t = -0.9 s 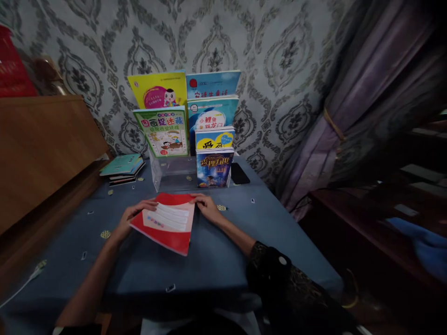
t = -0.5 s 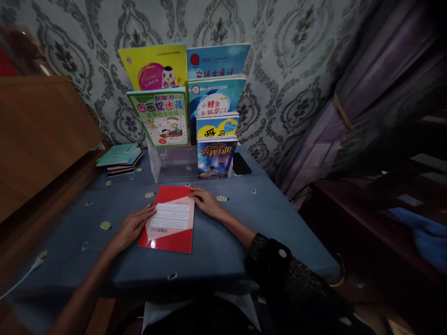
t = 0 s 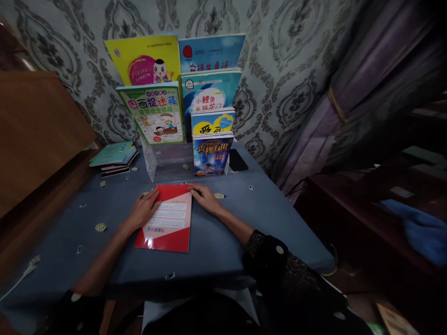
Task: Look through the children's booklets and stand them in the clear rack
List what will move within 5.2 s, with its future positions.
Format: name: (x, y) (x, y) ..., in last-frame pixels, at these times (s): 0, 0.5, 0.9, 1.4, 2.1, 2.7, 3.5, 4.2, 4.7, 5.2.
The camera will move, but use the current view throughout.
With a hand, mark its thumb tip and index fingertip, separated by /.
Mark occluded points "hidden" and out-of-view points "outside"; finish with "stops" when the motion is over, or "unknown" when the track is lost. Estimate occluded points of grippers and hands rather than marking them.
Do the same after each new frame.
left hand: (159, 201)/(160, 191) (182, 195)/(183, 185) (186, 196)/(190, 185) (186, 197)/(195, 186) (183, 196)/(193, 191) (186, 196)/(193, 192) (190, 200)/(197, 194) (191, 210)/(198, 202) (191, 221)/(198, 212) (189, 239)/(196, 225)
right hand: (191, 191)/(184, 189) (191, 184)/(185, 183) (194, 180)/(188, 179) (197, 178)/(192, 179) (191, 190)/(187, 186) (192, 190)/(188, 191) stops

